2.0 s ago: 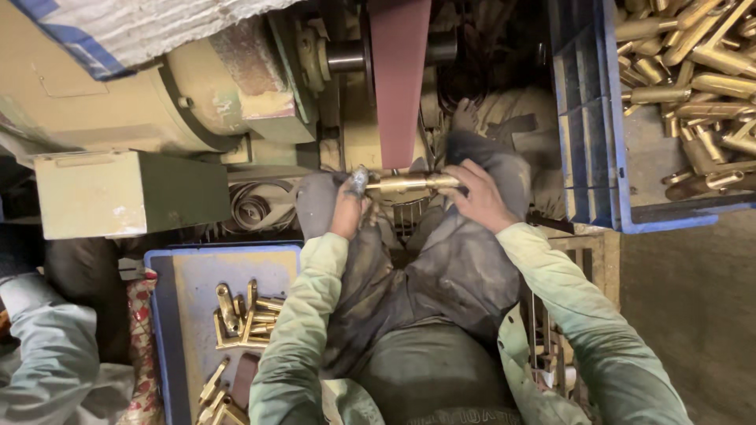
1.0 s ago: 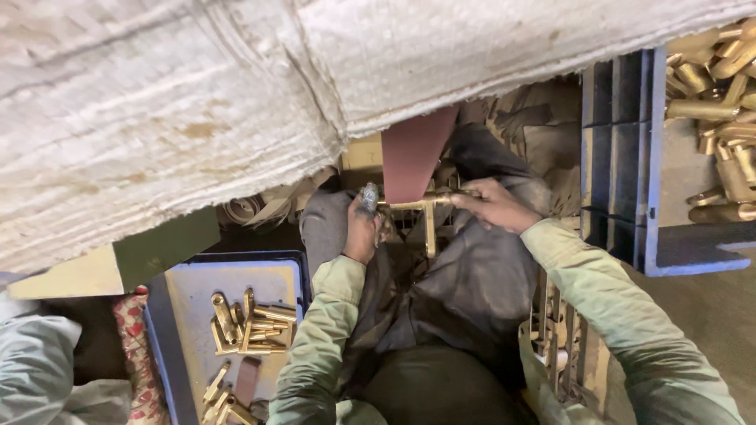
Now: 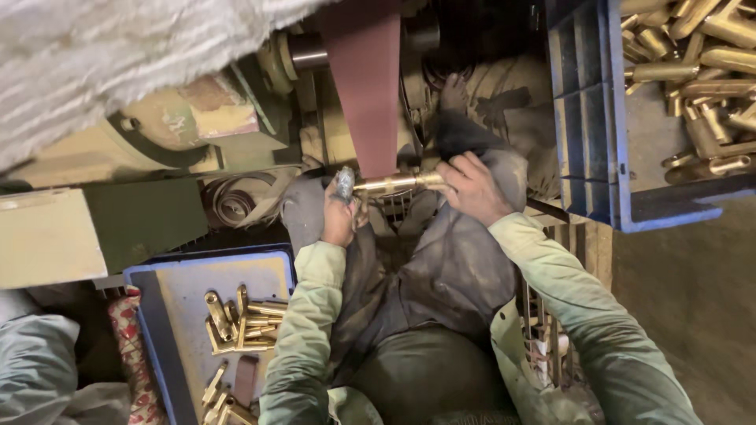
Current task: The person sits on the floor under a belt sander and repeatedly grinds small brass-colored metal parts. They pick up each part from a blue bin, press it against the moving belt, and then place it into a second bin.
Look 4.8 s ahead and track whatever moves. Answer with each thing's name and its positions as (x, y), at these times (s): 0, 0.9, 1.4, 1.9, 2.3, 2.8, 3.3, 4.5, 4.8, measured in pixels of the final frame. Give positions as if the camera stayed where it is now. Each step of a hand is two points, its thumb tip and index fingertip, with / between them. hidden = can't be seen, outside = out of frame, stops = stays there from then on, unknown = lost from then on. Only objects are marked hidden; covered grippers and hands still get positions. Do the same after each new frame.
brass L-shaped lever part: (390, 184) (397, 182) (393, 185) (413, 185) (406, 176) (414, 176) (391, 181) (393, 192) (391, 189)
short brass holder sleeve: (435, 178) (440, 175) (437, 177) (453, 172) (450, 170) (459, 168) (432, 181) (438, 192) (433, 185)
left hand: (346, 191)/(349, 175) (349, 184)/(357, 173) (348, 186)/(356, 178) (386, 186)/(371, 172) (368, 175)/(372, 166) (374, 187)/(366, 168) (349, 191)/(354, 170) (352, 195)/(355, 180) (352, 189)/(355, 186)
right hand: (441, 186)/(439, 167) (430, 186)/(438, 171) (428, 186)/(433, 170) (442, 180)/(444, 174) (446, 175)/(448, 159) (443, 158)/(454, 178) (426, 189)/(427, 172) (436, 195)/(433, 181) (431, 182)/(427, 174)

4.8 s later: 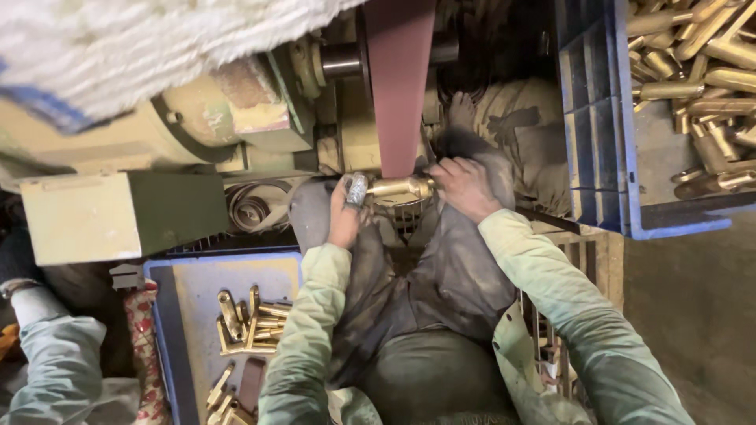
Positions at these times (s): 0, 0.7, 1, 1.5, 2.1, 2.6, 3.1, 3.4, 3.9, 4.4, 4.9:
brass L-shaped lever part: (399, 187) (399, 181) (400, 181) (400, 182) (433, 179) (445, 172) (444, 175) (430, 178) (408, 174) stops
short brass holder sleeve: (441, 184) (435, 174) (435, 174) (434, 173) (483, 176) (482, 175) (480, 180) (470, 180) (442, 169) stops
left hand: (361, 185)/(364, 182) (362, 180)/(364, 178) (362, 186)/(364, 175) (359, 197)/(359, 174) (407, 184)/(403, 168) (416, 179)/(418, 172) (422, 181)/(419, 172) (405, 174)/(399, 169) (366, 162)/(377, 179) (375, 180)/(379, 174) (367, 167)/(375, 171)
right hand: (438, 182)/(435, 173) (438, 176)/(429, 162) (440, 177)/(423, 163) (430, 189)/(417, 171) (460, 177)/(459, 189) (467, 187)/(477, 171) (474, 186)/(472, 174) (469, 188)/(459, 168) (445, 178)/(435, 156) (431, 182)/(430, 161) (432, 173)/(434, 177)

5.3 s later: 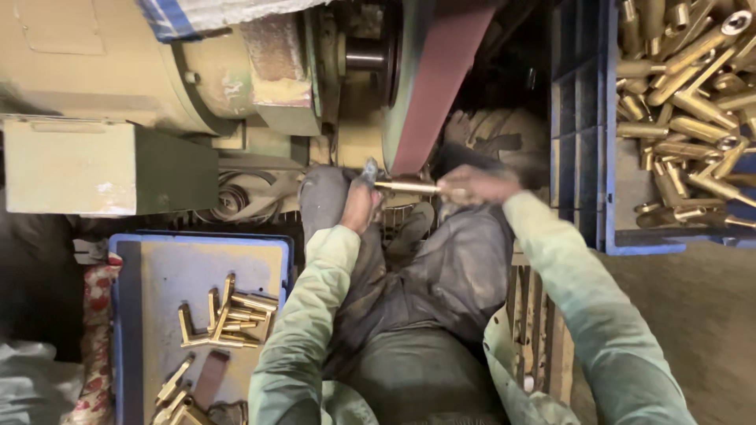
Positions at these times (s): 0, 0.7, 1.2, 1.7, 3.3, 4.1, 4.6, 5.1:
brass L-shaped lever part: (410, 187) (405, 192) (437, 187) (462, 209) hidden (250, 345) stops
brass L-shaped lever part: (643, 130) (643, 130) hidden hidden (667, 123) (414, 259) (410, 244) (433, 230)
short brass holder sleeve: (454, 191) (437, 181) (483, 197) (481, 226) hidden (482, 253) (457, 249) (465, 252)
left hand: (371, 165)/(381, 184) (369, 177)/(375, 175) (406, 185)/(415, 193) (444, 250)/(441, 225) (290, 265)/(281, 255) (419, 255)/(423, 240) (417, 247)/(422, 228) (446, 251)/(432, 225)
right hand: (440, 186)/(445, 198) (434, 189)/(430, 172) (459, 189)/(466, 208) (463, 229)/(464, 217) (672, 140)/(681, 120) (481, 260)/(472, 235) (466, 247)/(455, 240) (449, 257)/(455, 241)

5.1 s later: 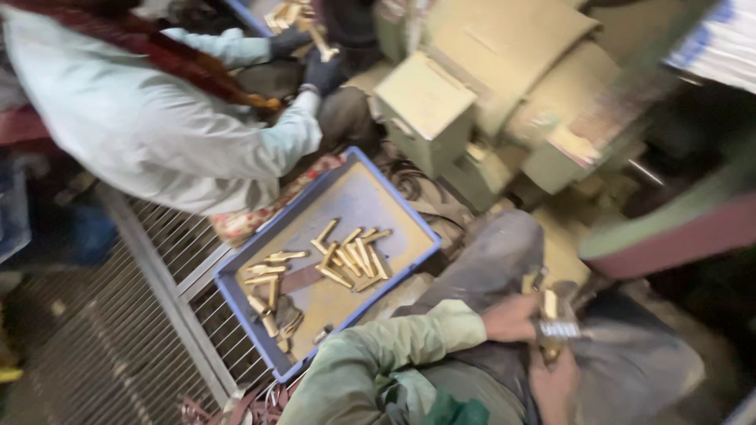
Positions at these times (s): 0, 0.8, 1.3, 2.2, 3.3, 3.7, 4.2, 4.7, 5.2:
brass L-shaped lever part: (547, 309) (580, 277) (573, 269) (570, 256) (565, 257) (568, 255) (569, 256) (576, 261) (578, 267)
short brass holder sleeve: (550, 352) (627, 326) (627, 302) (616, 287) (609, 289) (613, 289) (614, 288) (620, 301) (625, 301)
left hand: (549, 333)/(555, 304) (552, 238)/(559, 243) (530, 241)/(543, 227) (534, 227)/(550, 220) (530, 226)/(544, 219) (534, 229)/(547, 225) (539, 224)/(549, 221) (537, 230)/(551, 220) (545, 236)/(557, 233)
right hand: (533, 342)/(548, 336) (610, 321)/(627, 310) (620, 292)/(615, 299) (607, 279)/(604, 280) (599, 285)/(605, 280) (614, 278)/(604, 288) (604, 280)/(601, 279) (608, 305)/(624, 294) (617, 306)/(635, 296)

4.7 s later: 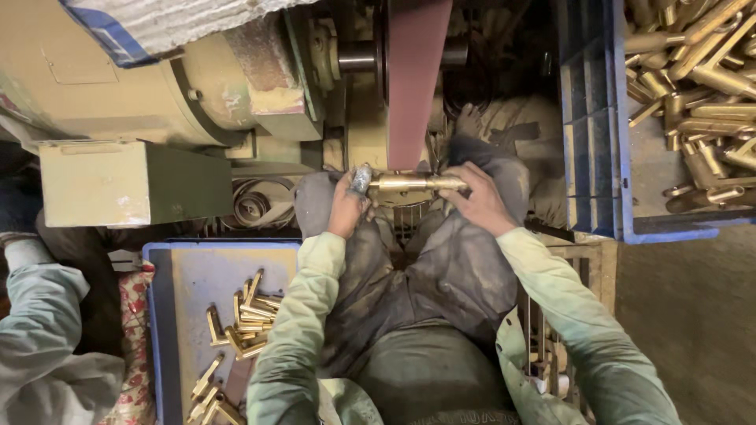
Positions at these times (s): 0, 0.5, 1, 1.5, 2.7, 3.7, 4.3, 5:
left hand: (360, 187)/(364, 167) (374, 181)/(381, 170) (371, 174)/(381, 174) (371, 177)/(377, 169) (366, 177)/(373, 167) (366, 181)/(373, 174) (359, 178)/(368, 170) (367, 184)/(376, 177)
right hand: (444, 194)/(445, 176) (454, 185)/(455, 166) (449, 176)/(450, 176) (447, 168)/(455, 180) (447, 168)/(450, 185) (438, 168)/(446, 189) (440, 184)/(443, 168) (430, 207)/(439, 186)

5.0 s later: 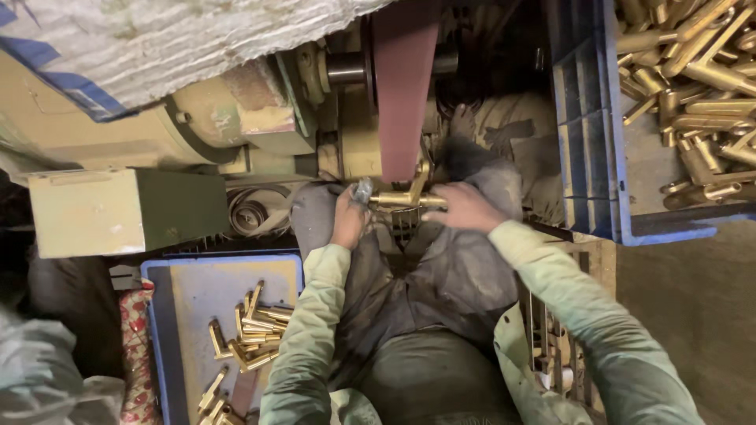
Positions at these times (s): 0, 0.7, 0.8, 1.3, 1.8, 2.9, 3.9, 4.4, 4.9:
short brass holder sleeve: (439, 202) (432, 179) (430, 179) (439, 183) (432, 179) (430, 178) (441, 197) (432, 182) (436, 178)
left hand: (361, 196)/(370, 189) (358, 195)/(358, 181) (359, 194)/(356, 179) (356, 196)/(356, 176) (357, 185)/(360, 181) (357, 196)/(361, 174) (358, 181)/(375, 189) (365, 178)/(372, 177) (362, 171)/(370, 176)
right hand: (425, 217)/(434, 195) (422, 183)/(417, 172) (425, 179)/(416, 170) (439, 184)/(437, 171) (429, 179)/(428, 173) (424, 188)/(413, 173) (432, 204)/(437, 188) (429, 190)/(434, 179) (423, 186)/(423, 170)

